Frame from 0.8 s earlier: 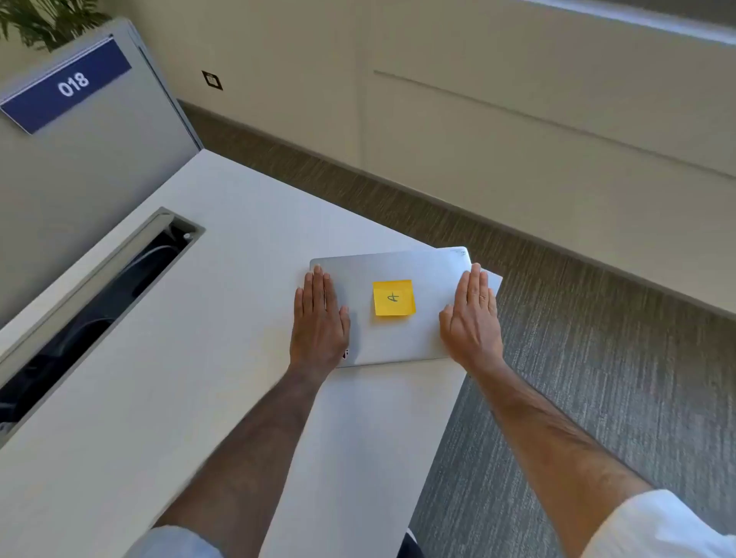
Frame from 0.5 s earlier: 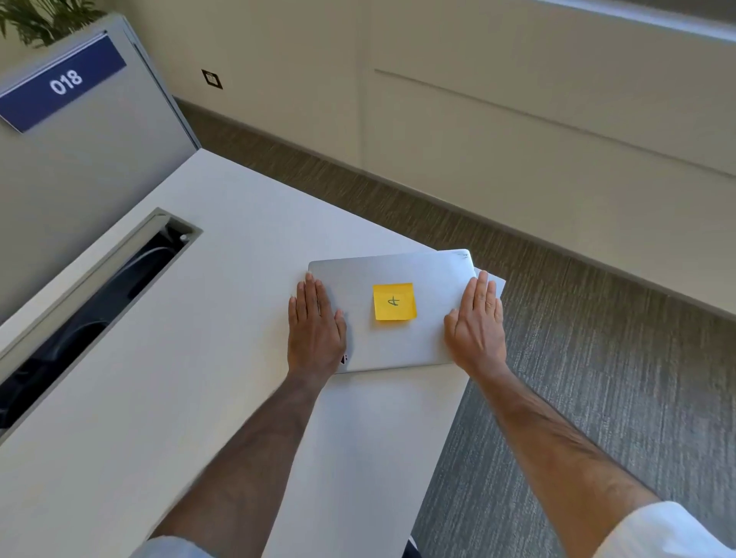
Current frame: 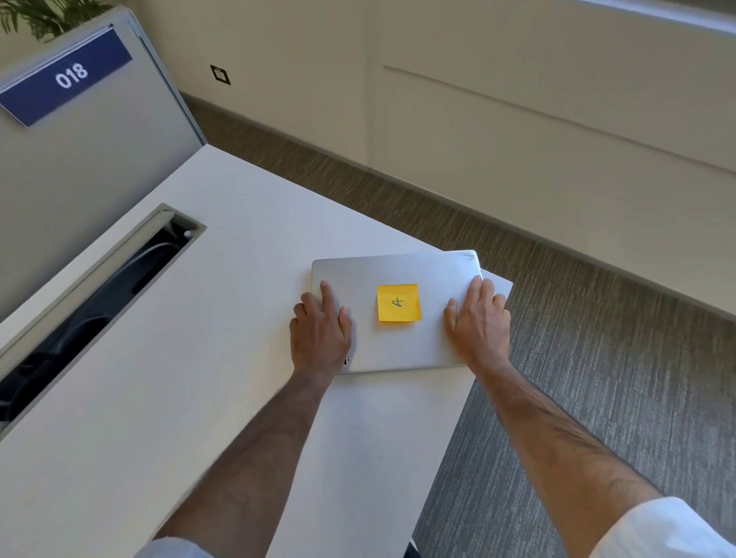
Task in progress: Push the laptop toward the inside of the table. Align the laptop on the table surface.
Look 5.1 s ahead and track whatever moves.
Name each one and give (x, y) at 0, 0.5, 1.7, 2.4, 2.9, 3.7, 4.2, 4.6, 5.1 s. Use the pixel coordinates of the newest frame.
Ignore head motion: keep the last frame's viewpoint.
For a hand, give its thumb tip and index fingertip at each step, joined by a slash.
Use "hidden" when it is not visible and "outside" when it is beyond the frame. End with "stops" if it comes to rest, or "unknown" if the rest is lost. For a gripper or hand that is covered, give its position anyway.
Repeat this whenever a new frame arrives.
silver laptop with yellow sticky note: (399, 311) (400, 311) (373, 321) (300, 348) (230, 380) (82, 490) outside outside outside
left hand: (341, 316)/(319, 296) (346, 304)/(319, 289) (312, 310)/(275, 291) (229, 348)/(185, 331) (144, 398)/(97, 386) outside outside outside outside
right hand: (454, 305)/(481, 292) (450, 300)/(482, 287) (427, 298)/(459, 268) (354, 314)/(384, 277) (283, 336)/(311, 293) (137, 420)/(167, 361) (96, 500)/(130, 431) (96, 541)/(136, 474) (100, 554)/(139, 491)

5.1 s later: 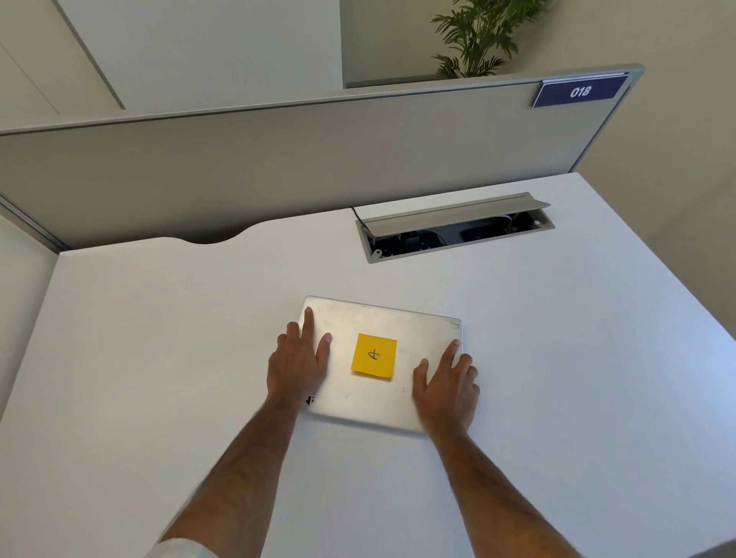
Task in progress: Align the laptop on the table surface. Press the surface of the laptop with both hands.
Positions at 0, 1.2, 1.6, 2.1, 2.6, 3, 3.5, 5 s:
silver laptop with yellow sticky note: (377, 364) (376, 365) (373, 360) (357, 363) (347, 366) stops
left hand: (325, 337)/(305, 315) (339, 342)/(304, 314) (336, 339)/(298, 310) (317, 348)/(274, 325) (306, 357)/(259, 339) (305, 357)/(259, 341) (305, 360)/(260, 343) (333, 347)/(305, 326)
right hand: (423, 369)/(456, 355) (424, 367)/(458, 348) (422, 359)/(457, 338) (408, 352)/(438, 326) (396, 347)/(421, 319) (395, 347)/(419, 318) (395, 347)/(418, 319) (356, 350)/(363, 312)

